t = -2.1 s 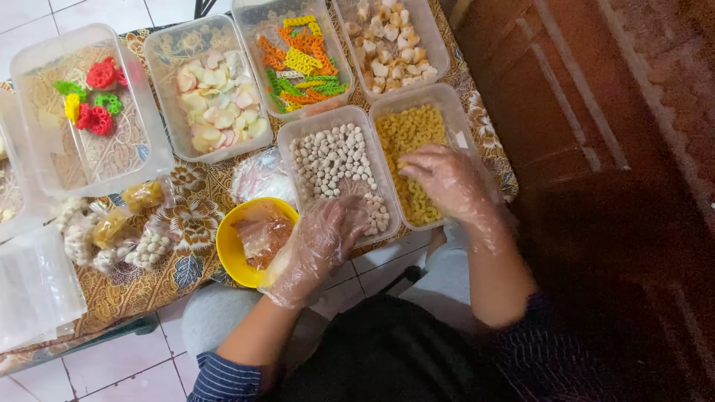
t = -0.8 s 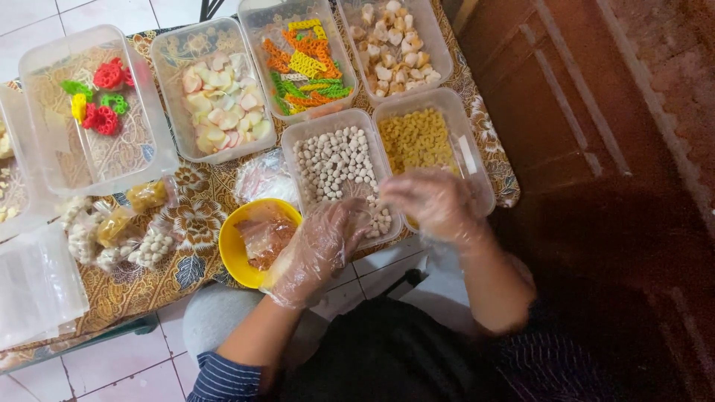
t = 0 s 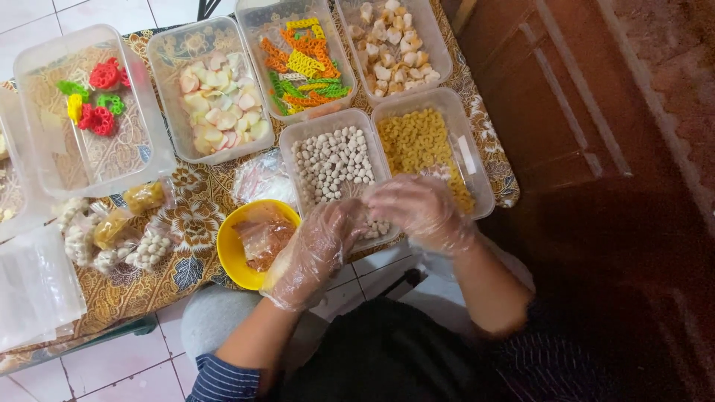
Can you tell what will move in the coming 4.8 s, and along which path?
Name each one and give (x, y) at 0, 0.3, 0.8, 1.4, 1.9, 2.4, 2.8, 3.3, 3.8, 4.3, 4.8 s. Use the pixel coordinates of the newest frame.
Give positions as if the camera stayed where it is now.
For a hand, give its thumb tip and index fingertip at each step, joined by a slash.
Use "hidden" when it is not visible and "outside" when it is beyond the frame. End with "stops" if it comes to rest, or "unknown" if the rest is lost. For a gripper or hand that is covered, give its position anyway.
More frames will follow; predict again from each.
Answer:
left hand: (364, 230)/(361, 204) (358, 226)/(358, 195) (362, 225)/(359, 191) (367, 224)/(362, 207) (363, 226)/(357, 188) (363, 223)/(359, 188) (362, 225)/(360, 189) (362, 222)/(358, 189) (362, 225)/(360, 196) (362, 225)/(359, 193) (361, 225)/(358, 190)
right hand: (374, 203)/(369, 194) (416, 189)/(417, 173) (379, 197)/(383, 194) (413, 193)/(412, 187) (414, 178)/(412, 173) (402, 176)/(398, 154) (414, 194)/(410, 183) (377, 210)/(375, 198) (413, 196)/(412, 188) (373, 210)/(367, 193) (413, 193)/(412, 190)

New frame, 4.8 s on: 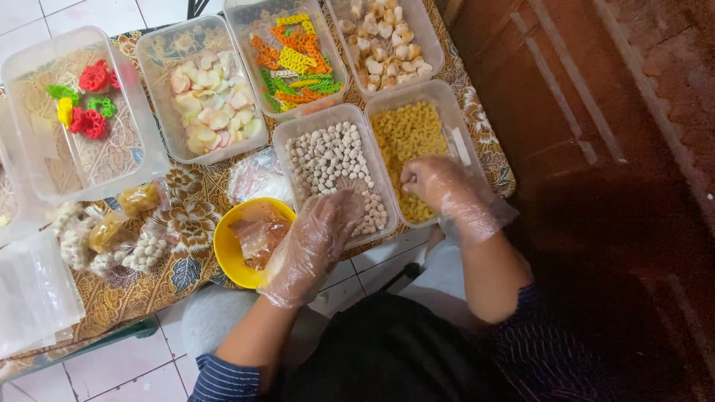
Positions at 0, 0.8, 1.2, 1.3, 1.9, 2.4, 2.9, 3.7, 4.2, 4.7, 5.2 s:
right hand: (409, 187)/(407, 185) (365, 201)/(368, 195) (412, 179)/(407, 171) (403, 186)/(402, 174) (411, 172)/(410, 167) (371, 199)/(366, 199) (409, 193)/(407, 187) (370, 201)/(365, 192) (408, 188)/(409, 186) (410, 196)/(406, 188) (403, 172)/(403, 159)

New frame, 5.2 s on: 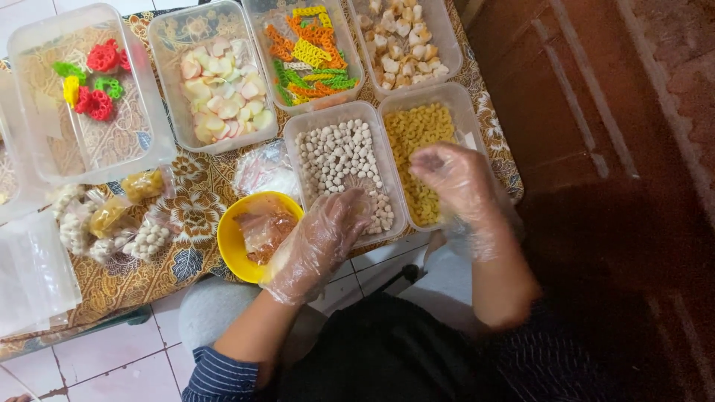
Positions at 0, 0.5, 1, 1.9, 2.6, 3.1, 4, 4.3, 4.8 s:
left hand: (366, 222)/(362, 187) (363, 218)/(369, 190) (365, 220)/(361, 187) (361, 217)/(357, 182) (364, 220)/(357, 196) (366, 219)/(354, 199) (369, 222)/(360, 210) (371, 222)/(355, 200) (378, 222)/(361, 201)
right hand: (416, 173)/(416, 160) (412, 176)/(416, 147) (420, 180)/(421, 172) (418, 187)/(417, 181) (415, 163)/(416, 144) (431, 171)/(422, 164) (417, 194)/(416, 188) (415, 161)/(415, 153) (420, 171)/(426, 146)

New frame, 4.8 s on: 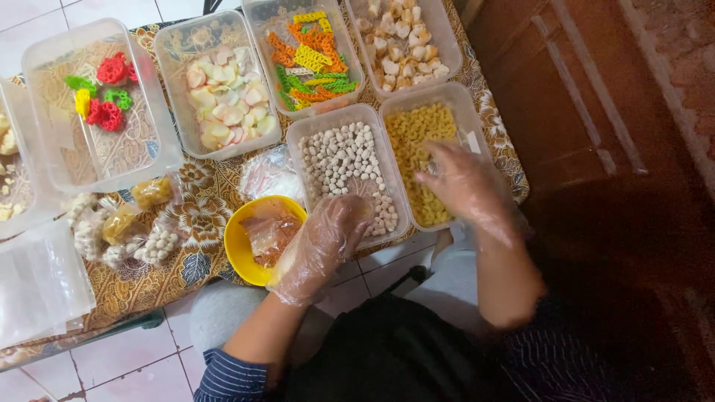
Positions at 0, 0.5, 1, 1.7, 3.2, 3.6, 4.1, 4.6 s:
left hand: (379, 221)/(361, 201) (374, 215)/(363, 201) (372, 222)/(362, 194) (370, 224)/(359, 194) (372, 230)/(371, 193) stops
right hand: (419, 169)/(426, 144) (418, 177)/(417, 174) (369, 223)/(365, 209) (429, 195)/(426, 188) (372, 232)/(372, 218) (427, 188)/(422, 172) (392, 197)/(396, 187) (425, 195)/(422, 180)

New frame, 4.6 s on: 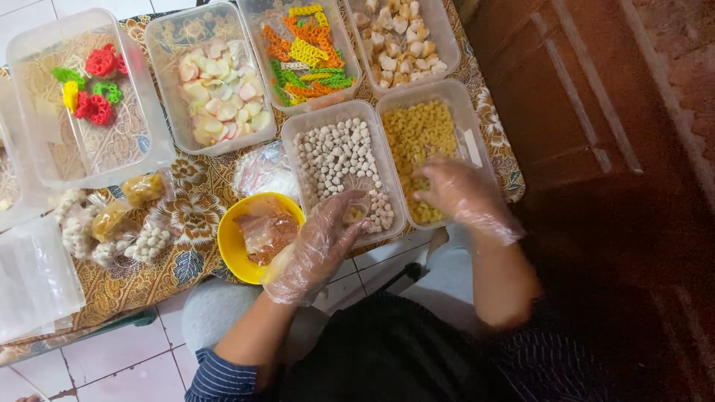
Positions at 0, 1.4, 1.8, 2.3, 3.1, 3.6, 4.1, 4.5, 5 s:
left hand: (370, 221)/(365, 189) (372, 225)/(364, 189) (371, 226)/(360, 193) (369, 222)/(366, 201) (355, 215)/(359, 207) (360, 218)/(360, 214) (362, 210)/(359, 202) (358, 208)/(356, 210) (359, 211)/(357, 212)
right hand: (421, 194)/(418, 178) (419, 182)/(419, 177) (357, 225)/(359, 194) (372, 208)/(363, 203) (362, 215)/(362, 205) (361, 213)/(363, 207) (372, 208)/(372, 198) (365, 211)/(368, 189) (359, 211)/(362, 193)

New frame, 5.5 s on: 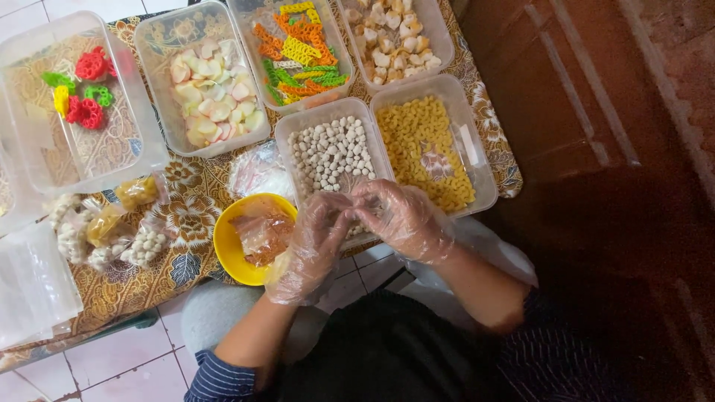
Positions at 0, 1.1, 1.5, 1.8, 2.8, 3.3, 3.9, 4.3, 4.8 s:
small clear plastic bag of macaroni: (342, 213) (342, 215) (349, 218) (284, 215) (100, 225) stops
small empty clear plastic bag: hidden hidden hidden hidden hidden hidden (280, 194) (344, 211) (358, 201)
left hand: (355, 211)/(352, 214) (354, 218)/(356, 214) (353, 227)/(349, 220) (293, 211)/(300, 207) (247, 183)/(246, 181) (253, 171)/(249, 169) (277, 205)/(275, 201) (333, 214)/(290, 203) (353, 225)/(347, 187)
right hand: (356, 209)/(356, 192) (358, 221)/(356, 188) (362, 222)/(356, 198) (367, 206)/(371, 189) (373, 198)/(374, 191) (370, 202)/(372, 198) (361, 209)/(367, 183) (361, 210)/(365, 206) (356, 209)/(367, 205)

